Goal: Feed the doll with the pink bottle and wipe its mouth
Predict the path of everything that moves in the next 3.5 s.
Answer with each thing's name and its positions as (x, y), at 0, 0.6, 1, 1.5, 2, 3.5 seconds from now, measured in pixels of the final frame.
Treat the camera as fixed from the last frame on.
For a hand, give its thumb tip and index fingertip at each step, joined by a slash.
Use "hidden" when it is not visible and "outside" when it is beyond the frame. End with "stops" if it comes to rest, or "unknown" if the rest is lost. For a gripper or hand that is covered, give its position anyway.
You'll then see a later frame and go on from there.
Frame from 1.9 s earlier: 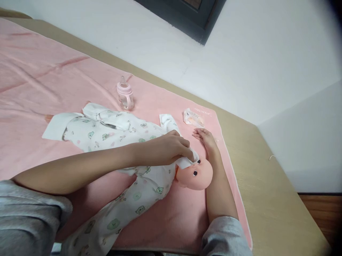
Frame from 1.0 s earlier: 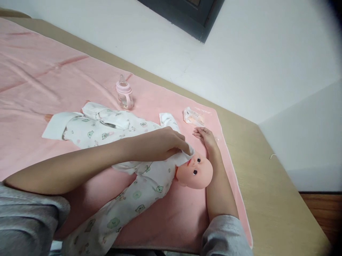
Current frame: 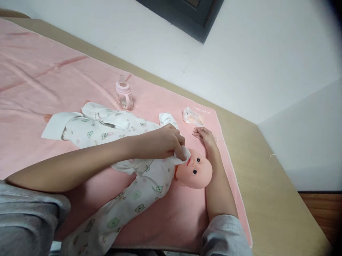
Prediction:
white wipe: (183, 155) (182, 151) (185, 149) (187, 149) (188, 158) (164, 126)
left hand: (177, 150)/(181, 164) (176, 146)/(179, 158) (176, 144)/(184, 157) (178, 144)/(189, 156) (183, 151)/(192, 162) (149, 111)/(161, 121)
right hand: (198, 129)/(196, 129) (198, 130)/(196, 129) (198, 129)/(196, 129) (198, 130)/(196, 129) (198, 130)/(196, 129) (159, 135)/(155, 129)

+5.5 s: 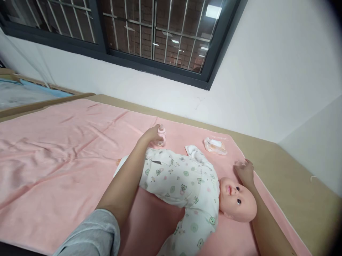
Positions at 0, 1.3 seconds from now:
pink baby bottle: (160, 136) (190, 128)
left hand: (164, 134)/(162, 130) (188, 136)/(193, 121)

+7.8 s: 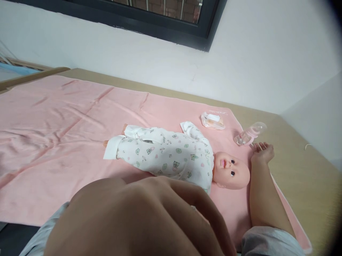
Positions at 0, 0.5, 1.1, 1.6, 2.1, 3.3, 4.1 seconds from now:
pink baby bottle: (247, 137) (247, 137) (248, 134) (262, 120) (234, 130) (182, 100) (160, 109)
clear bottle cap: (259, 128) (259, 128) (257, 128) (281, 109) (252, 117) (262, 114) (238, 137)
right hand: (268, 146)/(265, 144) (266, 145)/(263, 143) (241, 134)/(259, 130) (254, 120)/(273, 113) (225, 139)/(233, 118) (255, 119)/(271, 110) (233, 138)/(243, 134)

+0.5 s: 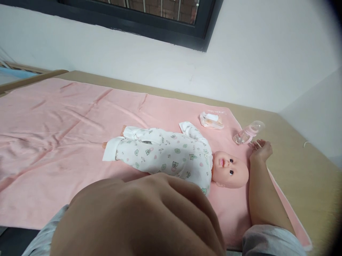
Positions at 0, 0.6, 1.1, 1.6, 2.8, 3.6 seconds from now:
pink baby bottle: (245, 135) (246, 133) (259, 119) (231, 130) (179, 101) (158, 110)
clear bottle cap: (258, 127) (255, 127) (278, 107) (248, 116) (259, 113) (236, 136)
left hand: outside (202, 253)/outside (209, 172)/(217, 169) (213, 146)/(217, 114) (183, 114)/(180, 90) (159, 116)/(155, 101)
right hand: (264, 144)/(262, 142) (240, 133)/(257, 129) (251, 119)/(270, 111) (222, 139)/(230, 117) (253, 118)/(268, 109) (232, 137)/(242, 133)

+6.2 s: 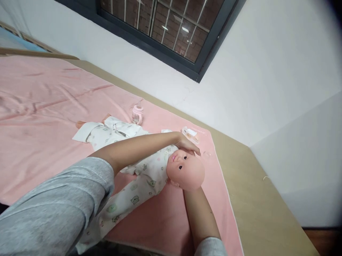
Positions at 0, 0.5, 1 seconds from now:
left hand: (201, 158)/(197, 165) (202, 157)/(195, 165) (179, 95)/(182, 100)

